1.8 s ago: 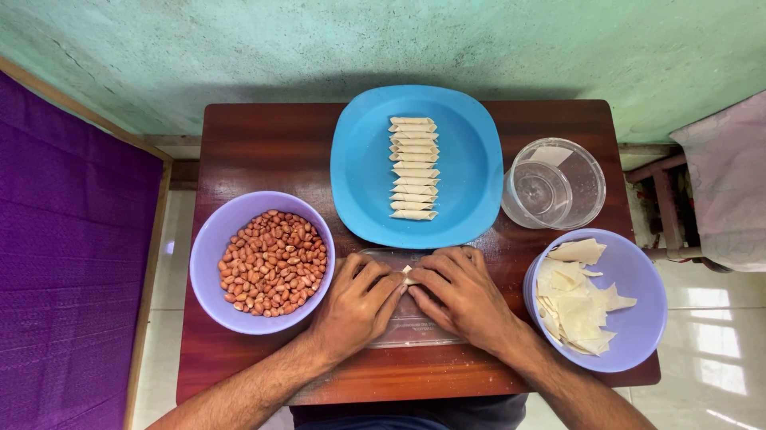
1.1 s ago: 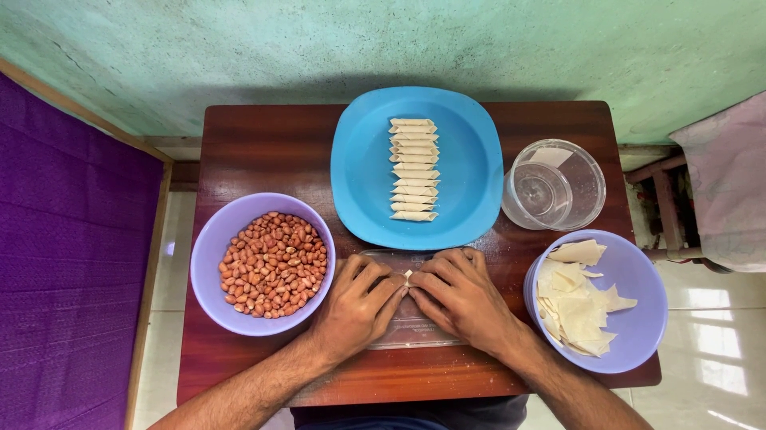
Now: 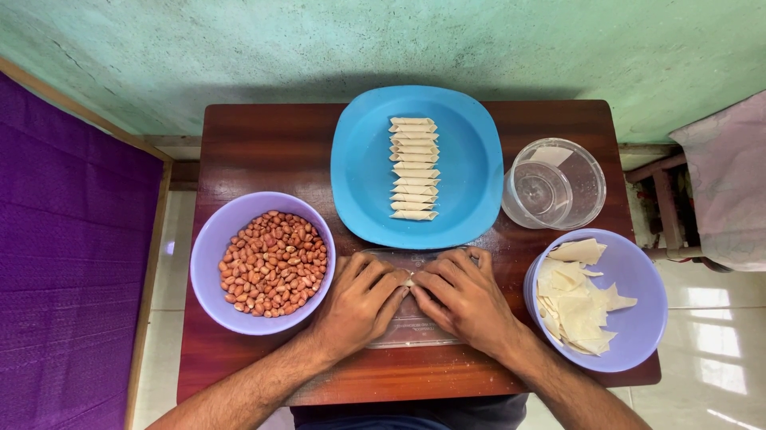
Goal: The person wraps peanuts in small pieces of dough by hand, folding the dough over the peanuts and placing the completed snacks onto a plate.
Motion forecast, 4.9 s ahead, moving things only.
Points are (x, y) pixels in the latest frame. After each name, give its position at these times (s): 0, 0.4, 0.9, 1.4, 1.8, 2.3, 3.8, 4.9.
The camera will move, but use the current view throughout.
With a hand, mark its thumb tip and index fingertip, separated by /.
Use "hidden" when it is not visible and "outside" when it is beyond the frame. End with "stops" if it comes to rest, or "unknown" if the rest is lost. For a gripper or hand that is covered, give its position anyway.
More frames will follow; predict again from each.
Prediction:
small pale dough wrapper: (409, 282) (411, 284) (414, 290) (415, 302) (416, 314) (411, 321) (408, 313) (403, 301)
left hand: (404, 284)/(404, 277) (405, 285)/(403, 280) (408, 290)/(406, 283) (413, 308)/(414, 295) (414, 317)/(412, 310) (408, 327)/(412, 326) (407, 327)/(414, 305) (403, 311)/(392, 276)
right hand: (415, 287)/(415, 277) (412, 289)/(414, 277) (413, 296)/(419, 286) (414, 302)/(416, 317) (416, 300)/(419, 328) (412, 306)/(422, 337) (414, 317)/(409, 328) (429, 325)/(419, 313)

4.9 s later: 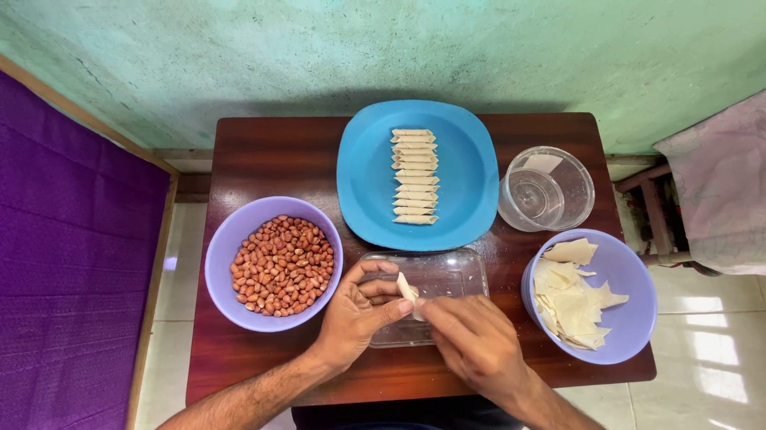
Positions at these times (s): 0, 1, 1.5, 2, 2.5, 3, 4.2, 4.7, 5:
small pale dough wrapper: (409, 296) (420, 297) (428, 284) (423, 280) stops
left hand: (409, 306)/(398, 274) (418, 306)/(407, 273) (430, 290)/(414, 261) (421, 287)/(404, 265) (422, 286)/(398, 274) (421, 285)/(398, 273) (418, 281)/(395, 272) (419, 285)/(400, 267) (420, 285)/(401, 267)
right hand: (434, 317)/(425, 305) (539, 206)/(550, 227) (555, 200)/(543, 198) (447, 306)/(450, 288) (448, 288)/(451, 283) (452, 286)/(448, 283) (445, 281)/(432, 268) stops

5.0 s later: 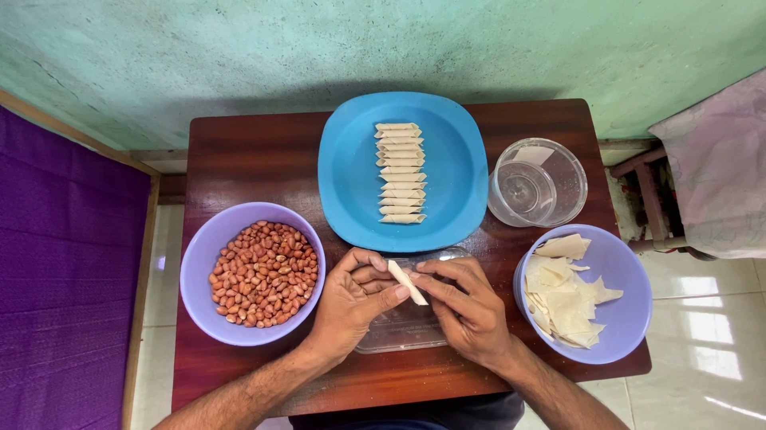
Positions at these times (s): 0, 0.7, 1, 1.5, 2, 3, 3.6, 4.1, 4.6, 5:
small pale dough wrapper: (408, 282) (407, 282) (407, 283) (406, 283) (407, 283) (408, 287) (409, 287) (412, 289) (410, 291) (411, 298)
left hand: (405, 293)/(385, 274) (405, 294)/(385, 272) (405, 294)/(385, 272) (405, 294)/(385, 272) (405, 295)/(386, 271) (411, 301)/(389, 275) (411, 301)/(391, 275) (412, 303)/(392, 274) (412, 305)/(410, 280) (414, 309)/(412, 292)
right hand: (430, 288)/(415, 276) (434, 286)/(413, 274) (435, 285)/(413, 275) (434, 286)/(414, 274) (436, 284)/(414, 275) (441, 299)/(421, 290) (443, 299)/(429, 294) (439, 295)/(429, 284) (439, 303)/(435, 281) (416, 308)/(419, 287)

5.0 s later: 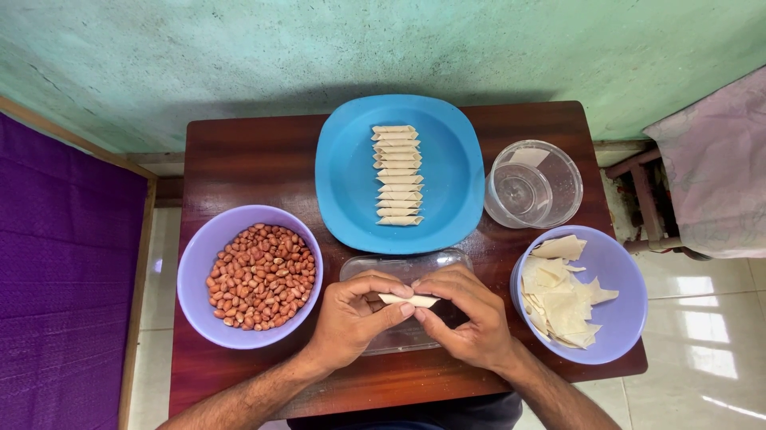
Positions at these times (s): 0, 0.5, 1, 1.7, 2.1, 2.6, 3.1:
left hand: (411, 311)/(409, 294) (412, 312)/(394, 277) (414, 314)/(396, 279) (414, 315)/(396, 280) (415, 315)/(398, 281) (414, 314)/(396, 281) (415, 314)/(411, 274)
right hand: (413, 310)/(416, 289) (415, 310)/(410, 300) (417, 306)/(423, 296) (415, 308)/(422, 296) (416, 307)/(423, 295) (417, 307)/(422, 292) (417, 307)/(432, 283)

